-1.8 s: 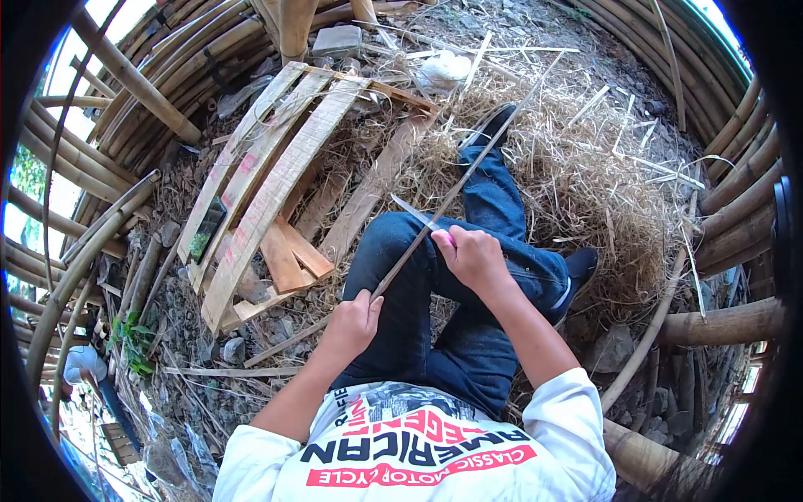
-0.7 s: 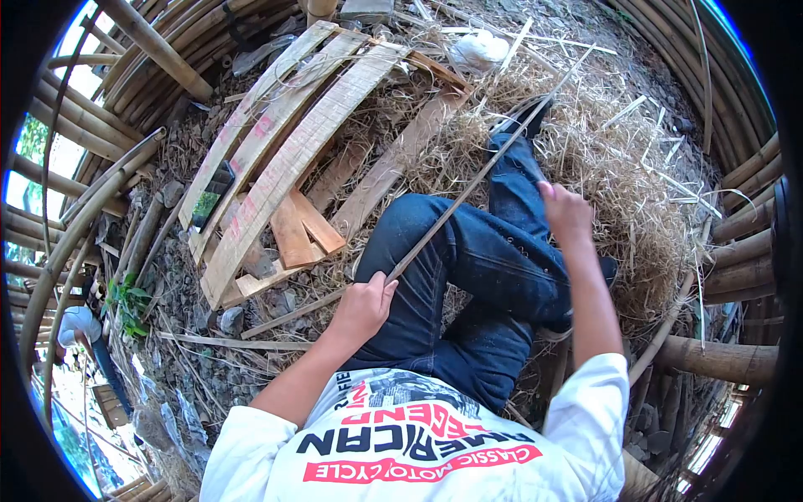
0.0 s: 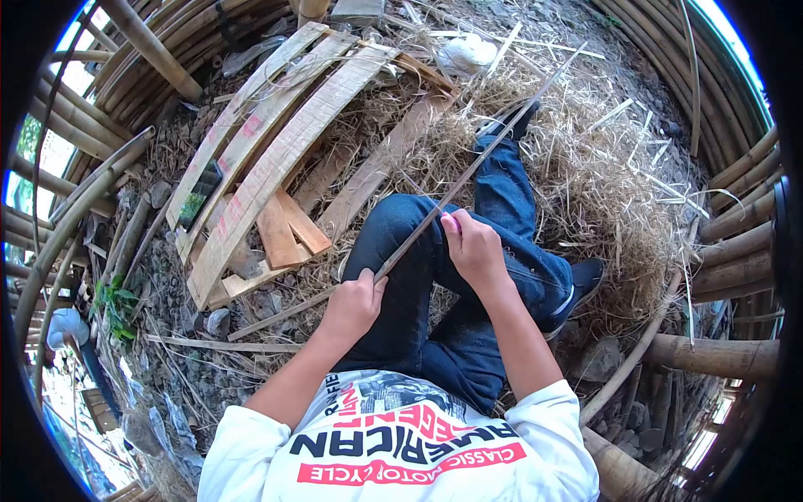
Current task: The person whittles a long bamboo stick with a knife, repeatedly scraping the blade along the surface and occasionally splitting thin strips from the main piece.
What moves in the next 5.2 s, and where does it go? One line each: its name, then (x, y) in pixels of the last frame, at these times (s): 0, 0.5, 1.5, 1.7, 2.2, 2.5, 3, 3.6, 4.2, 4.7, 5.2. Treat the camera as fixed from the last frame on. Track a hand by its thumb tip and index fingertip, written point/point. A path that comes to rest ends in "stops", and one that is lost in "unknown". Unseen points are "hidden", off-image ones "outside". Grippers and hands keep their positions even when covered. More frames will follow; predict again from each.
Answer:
long thin bamboo stick: (472, 171) (466, 171) (471, 167) (467, 163) (461, 172) (455, 176) (445, 185) (440, 194) (436, 191) (438, 196) (434, 199)
knife with pink handle: (434, 207) (414, 225) (421, 225) (419, 219) (416, 219) (419, 216) (419, 219) (428, 230) (420, 220) (422, 225) (428, 231)
left hand: (384, 277)/(369, 284) (383, 274)/(368, 281) (391, 256)/(377, 266) stops
right hand: (448, 213)/(454, 221) (422, 232)/(436, 242) (427, 231)/(441, 243) (425, 227)/(440, 240) (424, 230)/(441, 242) (425, 227)/(442, 241) (427, 230)/(441, 243) (437, 242)/(449, 256) (427, 228)/(440, 242) (431, 236)/(444, 251) (437, 247)/(451, 260)

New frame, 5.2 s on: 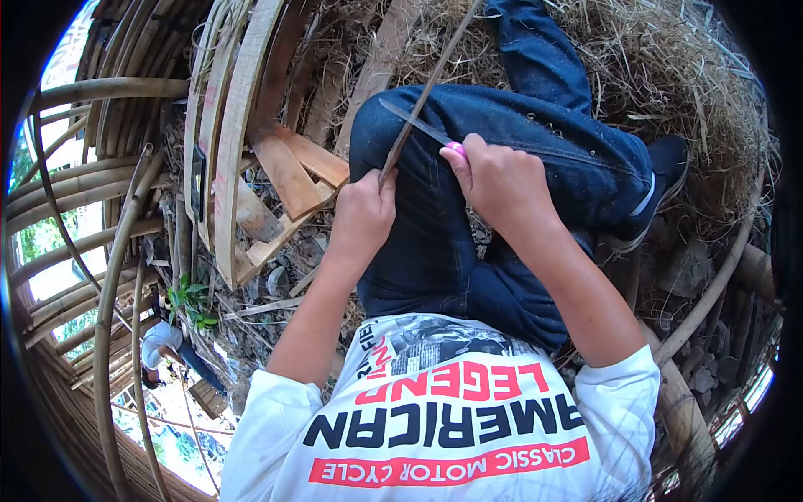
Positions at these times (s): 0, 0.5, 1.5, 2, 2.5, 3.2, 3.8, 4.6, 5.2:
long thin bamboo stick: (430, 83) (430, 83) (427, 81) (425, 94) (413, 93) (417, 89) (431, 71) (450, 38) (532, 43)
knife with pink handle: (428, 129) (420, 124) (404, 116) (417, 113) (404, 96) (402, 79) (429, 82) (548, 85) (681, 187)
left hand: (392, 169)/(385, 186) (395, 168)/(388, 182) (388, 162)/(383, 176) (392, 168)/(384, 184) (395, 159)/(388, 177) (394, 161)/(388, 177) (394, 165)/(387, 180) (390, 166)/(382, 179) (406, 224)/(396, 228)
right hand: (445, 149)/(474, 160) (435, 139)/(466, 145) (423, 132)/(455, 135) (433, 130)/(465, 133) (427, 114)/(458, 116) (421, 90)/(452, 92) (448, 91)/(479, 94) (546, 86)/(543, 101) (642, 222)/(659, 239)

